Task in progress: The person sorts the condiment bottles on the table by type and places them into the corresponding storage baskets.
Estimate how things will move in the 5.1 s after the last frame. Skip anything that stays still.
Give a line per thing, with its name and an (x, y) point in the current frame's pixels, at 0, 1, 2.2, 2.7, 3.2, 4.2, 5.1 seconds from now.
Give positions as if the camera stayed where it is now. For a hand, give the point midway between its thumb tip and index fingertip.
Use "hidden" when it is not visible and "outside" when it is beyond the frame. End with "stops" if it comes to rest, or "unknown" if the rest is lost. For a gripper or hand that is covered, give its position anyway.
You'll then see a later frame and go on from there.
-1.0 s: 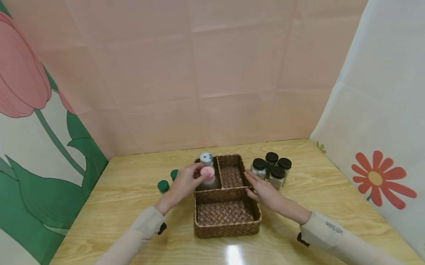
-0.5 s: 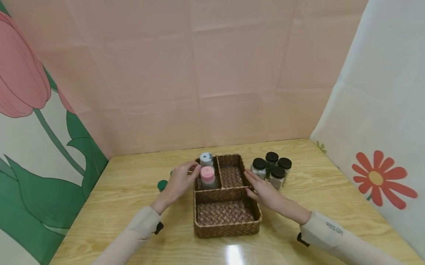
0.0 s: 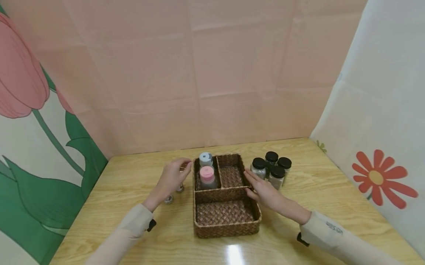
small green-capped spice bottle: (179, 187) (179, 187) (178, 181) (179, 180) (180, 178) (182, 171) (182, 167)
left hand: (203, 162) (194, 164) (191, 172) (191, 173) unknown

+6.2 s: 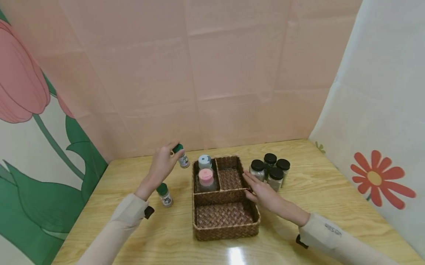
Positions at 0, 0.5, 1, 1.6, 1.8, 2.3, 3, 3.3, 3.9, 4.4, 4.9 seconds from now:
small green-capped spice bottle: (182, 157) (187, 150) (197, 143) (211, 140) (213, 140) (220, 143) (225, 158) (226, 161) (228, 165) stops
left hand: (194, 146) (200, 140) (210, 135) (224, 133) (226, 133) (234, 136) (241, 150) (243, 152) (243, 157) (242, 159) (241, 160)

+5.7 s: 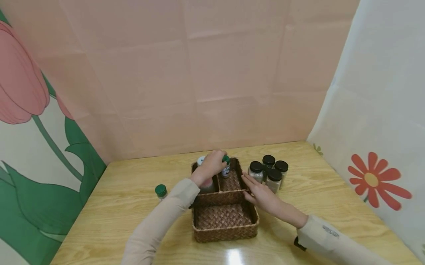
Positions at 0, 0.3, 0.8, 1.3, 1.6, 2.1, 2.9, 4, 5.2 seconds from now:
left hand: (239, 161) (237, 156) (233, 157) (229, 157) (226, 157) (219, 159) (210, 158) (191, 163) (180, 176)

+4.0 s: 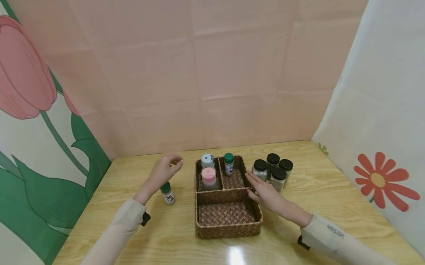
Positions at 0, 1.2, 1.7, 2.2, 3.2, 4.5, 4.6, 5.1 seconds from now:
small green-capped spice bottle: (167, 193) (167, 193) (167, 193) (174, 192) (175, 192) (182, 183) (183, 182) (186, 177)
left hand: (195, 161) (184, 173) (182, 180) (181, 184) (181, 185) (186, 178) (187, 177) (187, 172)

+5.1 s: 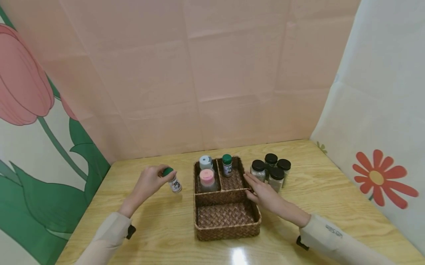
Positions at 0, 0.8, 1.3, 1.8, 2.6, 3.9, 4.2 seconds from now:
small green-capped spice bottle: (173, 180) (177, 176) (179, 172) (183, 167) (194, 156) (216, 161) (220, 162)
left hand: (185, 173) (189, 168) (191, 165) (196, 158) (207, 149) (231, 154) (235, 155)

